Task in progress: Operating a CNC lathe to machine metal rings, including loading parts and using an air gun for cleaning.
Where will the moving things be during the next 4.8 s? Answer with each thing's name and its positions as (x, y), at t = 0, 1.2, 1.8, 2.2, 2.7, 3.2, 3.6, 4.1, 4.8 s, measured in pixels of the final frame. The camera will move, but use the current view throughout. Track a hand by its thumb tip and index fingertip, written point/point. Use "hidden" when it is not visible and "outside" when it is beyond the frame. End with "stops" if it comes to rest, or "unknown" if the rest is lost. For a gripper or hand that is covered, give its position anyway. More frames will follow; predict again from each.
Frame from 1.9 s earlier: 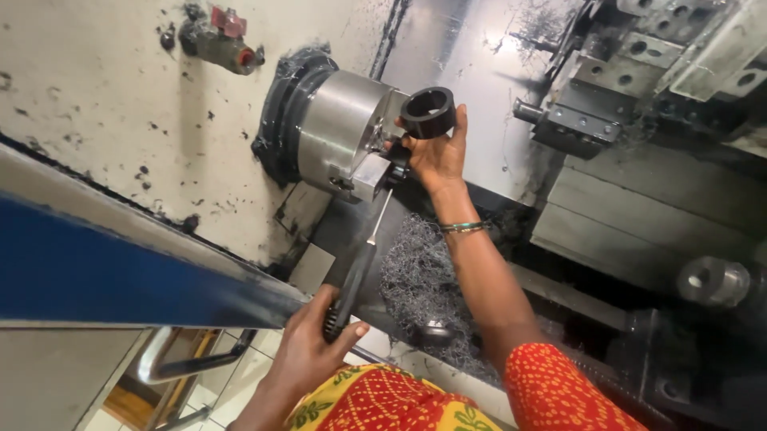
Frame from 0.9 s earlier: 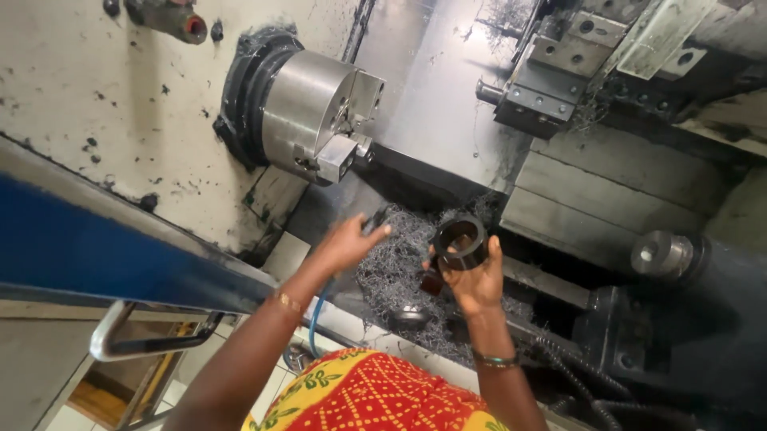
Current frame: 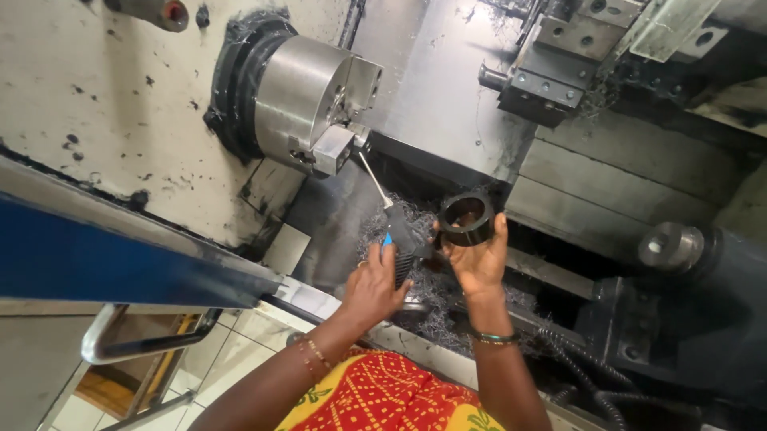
air gun with blue trigger: (401, 236) (396, 209) (396, 204) (396, 204) (401, 226) (403, 228) (397, 215) (402, 208) (322, 317)
black metal ring: (466, 219) (484, 247) (486, 244) (484, 242) (484, 242) (489, 243) (490, 242) (487, 245) (438, 202)
black metal ring with shiny bore: hidden (452, 283) (452, 279) (450, 279) (450, 276) (455, 276) (455, 275) (454, 279) (422, 241)
left hand: (410, 284)/(392, 249) (400, 248)/(386, 221) (403, 250)/(387, 214) (408, 252)/(386, 217) (427, 276)/(394, 237) (421, 273)/(398, 244) (412, 259)/(392, 230) (416, 257)/(394, 221) (296, 382)/(317, 321)
right hand: (506, 215)/(460, 204) (522, 245)/(475, 235) (523, 240)/(474, 230) (521, 240)/(472, 231) (522, 239)/(475, 228) (526, 241)/(477, 232) (529, 243)/(482, 229) (525, 246)/(478, 235) (471, 190)/(434, 189)

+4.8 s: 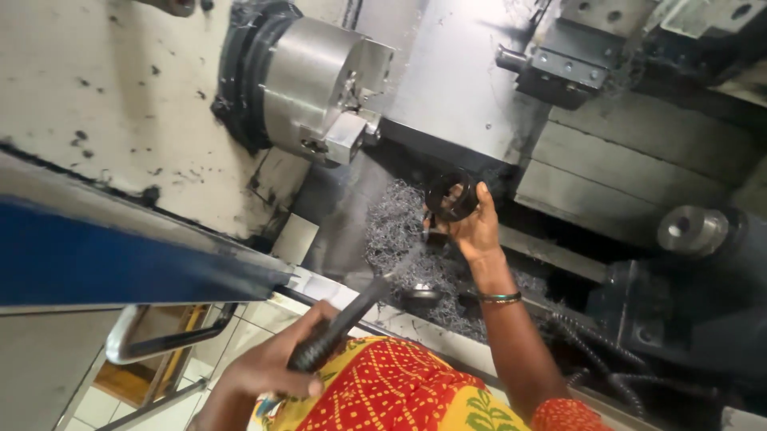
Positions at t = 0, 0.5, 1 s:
air gun with blue trigger: (345, 321) (121, 363) (138, 343)
black metal ring: (452, 198) (404, 145) (393, 127)
black metal ring with shiny bore: (437, 237) (405, 189) (396, 172)
left hand: (324, 387)/(339, 325) (158, 345)/(136, 336) (158, 335)/(137, 314)
right hand: (486, 185)/(448, 185) (421, 154)/(406, 136) (404, 126)/(395, 120)

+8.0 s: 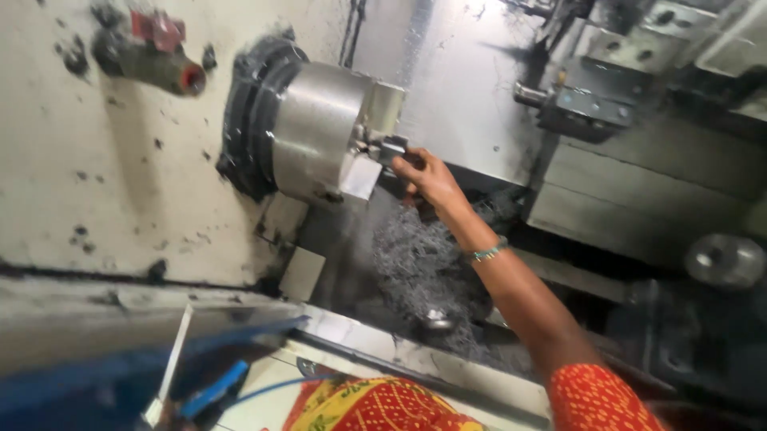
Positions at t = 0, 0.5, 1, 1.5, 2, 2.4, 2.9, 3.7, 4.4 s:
air gun with blue trigger: (158, 413) (172, 341) (176, 312) (179, 270) (394, 338) outside outside outside outside
black metal ring: (393, 152) (431, 148) (431, 148) (431, 148) hidden hidden hidden hidden hidden
black metal ring with shiny bore: (424, 210) (449, 390) outside outside outside outside outside outside outside
blue sliding door with window: (90, 383) (90, 383) (90, 383) (218, 353) outside outside outside stops
left hand: (144, 401)/(112, 389) (200, 352)/(182, 339) (212, 337)/(160, 311) (228, 290)/(201, 261) (415, 365)/(387, 340) outside outside outside outside
right hand: (395, 162)/(405, 154) (436, 327)/(426, 308) outside outside outside outside outside outside outside

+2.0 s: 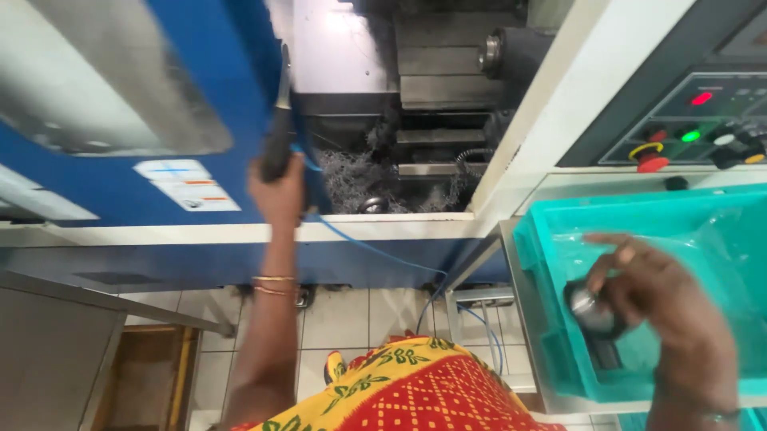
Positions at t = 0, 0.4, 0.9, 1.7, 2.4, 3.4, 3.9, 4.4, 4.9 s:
air gun with blue trigger: (278, 141) (387, 192) (252, 255) (314, 247) (399, 279) (383, 285) (395, 281) (371, 267) (342, 295)
black metal ring with shiny bore: (592, 308) (459, 307) (316, 309) (276, 324) (272, 255) (264, 250) (259, 257) (246, 241) (224, 245)
blue sliding door with window: (138, 102) (209, 100) (234, 132) stops
left hand: (298, 157)/(279, 152) (394, 208)/(396, 183) (269, 275)/(275, 263) (306, 298)/(333, 255) (289, 237)/(274, 227) (283, 216)/(289, 209) (285, 241)/(276, 224) (250, 234)/(252, 222) (228, 239)/(232, 216)
right hand: (622, 250)/(592, 241) (442, 268)/(423, 265) (287, 288)/(278, 285) (314, 296)/(308, 253) (409, 313)/(411, 296) (390, 318)/(398, 307) (409, 309)/(413, 308) (371, 301)/(378, 289) (341, 325)/(355, 329)

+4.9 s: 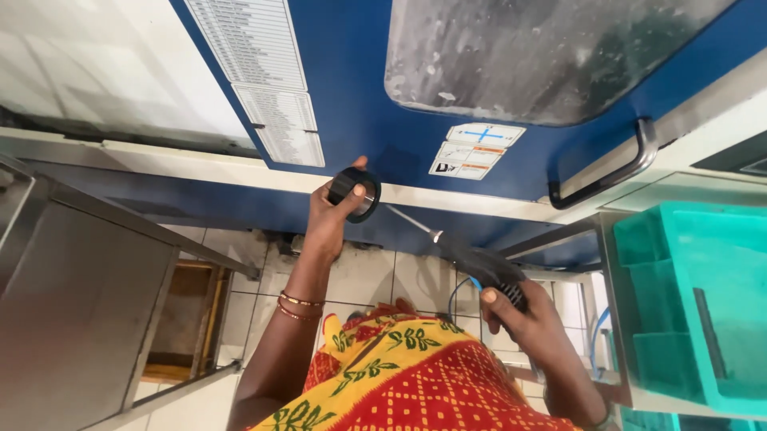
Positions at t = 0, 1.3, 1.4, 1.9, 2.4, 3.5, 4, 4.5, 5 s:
black metal ring with shiny bore: (355, 194) outside outside outside outside outside outside outside outside
left hand: (366, 188)/(362, 164) outside outside outside outside outside outside outside outside

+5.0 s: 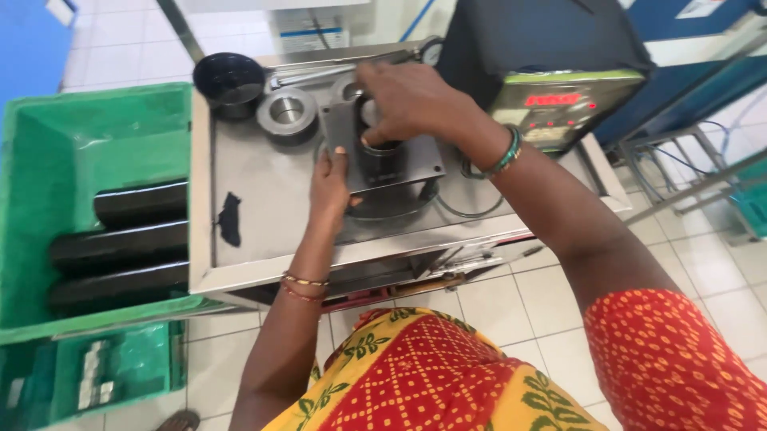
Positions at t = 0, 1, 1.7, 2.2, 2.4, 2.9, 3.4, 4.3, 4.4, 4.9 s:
black metal ring with shiny bore: (379, 123) (365, 116) (119, 193) (149, 217) (153, 214) hidden hidden hidden hidden hidden
left hand: (339, 148)/(338, 146) (326, 151)/(337, 153) (125, 181)/(118, 177) (160, 198)/(144, 214) (155, 197)/(134, 211) (407, 181)/(398, 177) outside outside outside outside
right hand: (365, 136)/(371, 80) (353, 153)/(348, 83) (316, 248)/(275, 193) (487, 295)/(476, 266) (514, 308)/(504, 276) (703, 362)/(696, 321) outside outside outside outside

